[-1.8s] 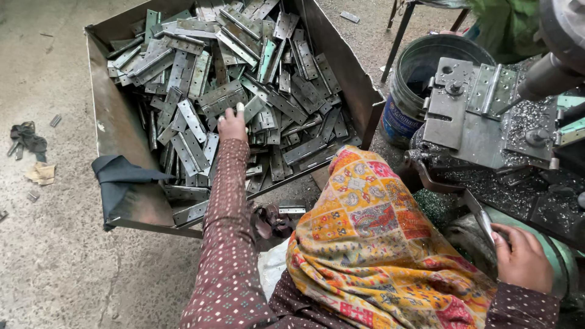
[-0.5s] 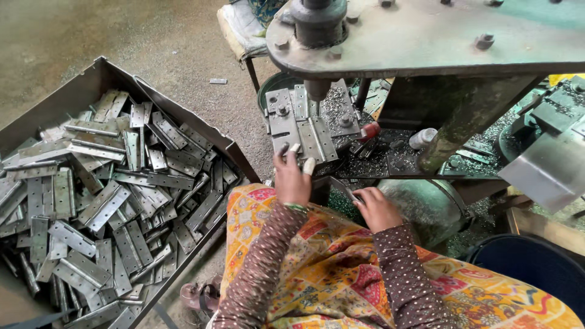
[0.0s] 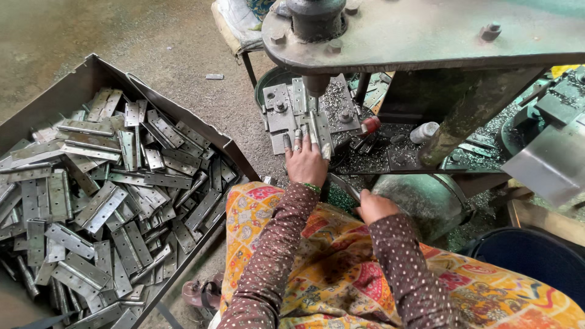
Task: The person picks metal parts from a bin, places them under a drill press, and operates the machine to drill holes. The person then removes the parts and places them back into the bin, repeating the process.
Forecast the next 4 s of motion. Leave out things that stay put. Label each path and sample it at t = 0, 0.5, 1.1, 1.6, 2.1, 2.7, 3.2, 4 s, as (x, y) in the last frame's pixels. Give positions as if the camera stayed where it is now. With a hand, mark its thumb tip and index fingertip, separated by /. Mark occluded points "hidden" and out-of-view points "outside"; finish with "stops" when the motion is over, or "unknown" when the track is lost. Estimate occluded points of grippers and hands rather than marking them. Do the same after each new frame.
steel hinge with holes: (303, 95) (304, 94) (299, 80) hidden hidden hidden hidden hidden
steel hinge with holes: (313, 130) (311, 127) (308, 114) (308, 109) (306, 103) (306, 96) (323, 144) (298, 132)
metal drill press lever: (349, 190) (354, 207) (355, 198) (355, 189) (355, 203) (355, 204) (354, 197) (353, 194)
left hand: (321, 153)/(311, 142) (317, 150)/(311, 142) (316, 139)/(311, 130) (317, 139)/(314, 134) (315, 140)/(311, 137) (310, 125)/(308, 127) (314, 168)/(314, 156) (288, 136)/(279, 121)
right hand: (358, 211)/(366, 202) (359, 219)/(367, 215) (357, 213)/(369, 210) (357, 208)/(371, 204) (358, 219)/(368, 213) (355, 216)/(367, 216) (360, 188)/(371, 178) (361, 189)/(370, 181)

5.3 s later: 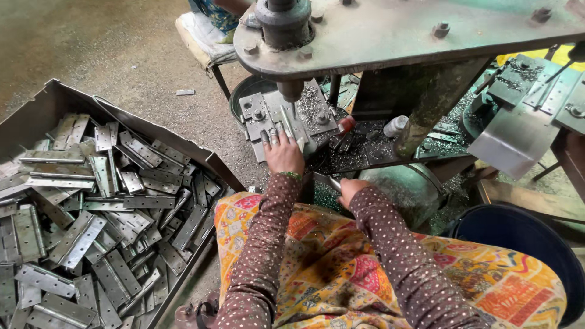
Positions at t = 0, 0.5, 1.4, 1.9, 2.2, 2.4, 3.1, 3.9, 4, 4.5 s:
steel hinge with holes: (287, 124) (288, 121) (280, 105) (283, 98) stops
steel hinge with holes: (78, 239) (78, 239) (78, 239) (78, 239) (78, 239) (78, 239) (81, 228) (77, 223) stops
metal drill press lever: (330, 183) (334, 192) (335, 187) (346, 195) (348, 186) stops
left hand: (293, 148)/(288, 139) (295, 143)/(290, 133) (290, 131)/(286, 132) (265, 157)/(265, 143) (183, 204)/(162, 205) (163, 210)/(134, 212) (112, 224)/(98, 213) (129, 209)/(105, 208) (123, 212)/(106, 207) (114, 211)/(106, 211)
right hand: (343, 204)/(349, 195) (341, 208)/(350, 202) (341, 204)/(353, 200) (347, 208)/(361, 200) (352, 201)/(367, 193) stops

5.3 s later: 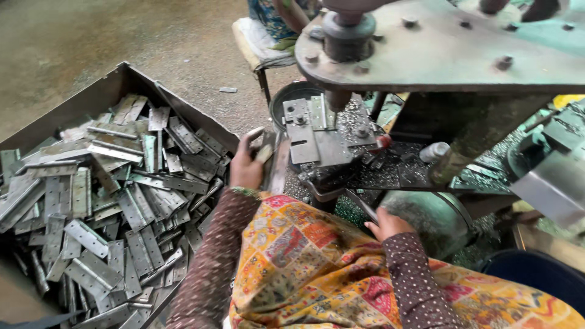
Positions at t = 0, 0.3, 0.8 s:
steel hinge with holes: (276, 164) (334, 145) (336, 134)
left hand: (267, 150)/(258, 132) (331, 172)/(313, 150) (341, 155)/(325, 139)

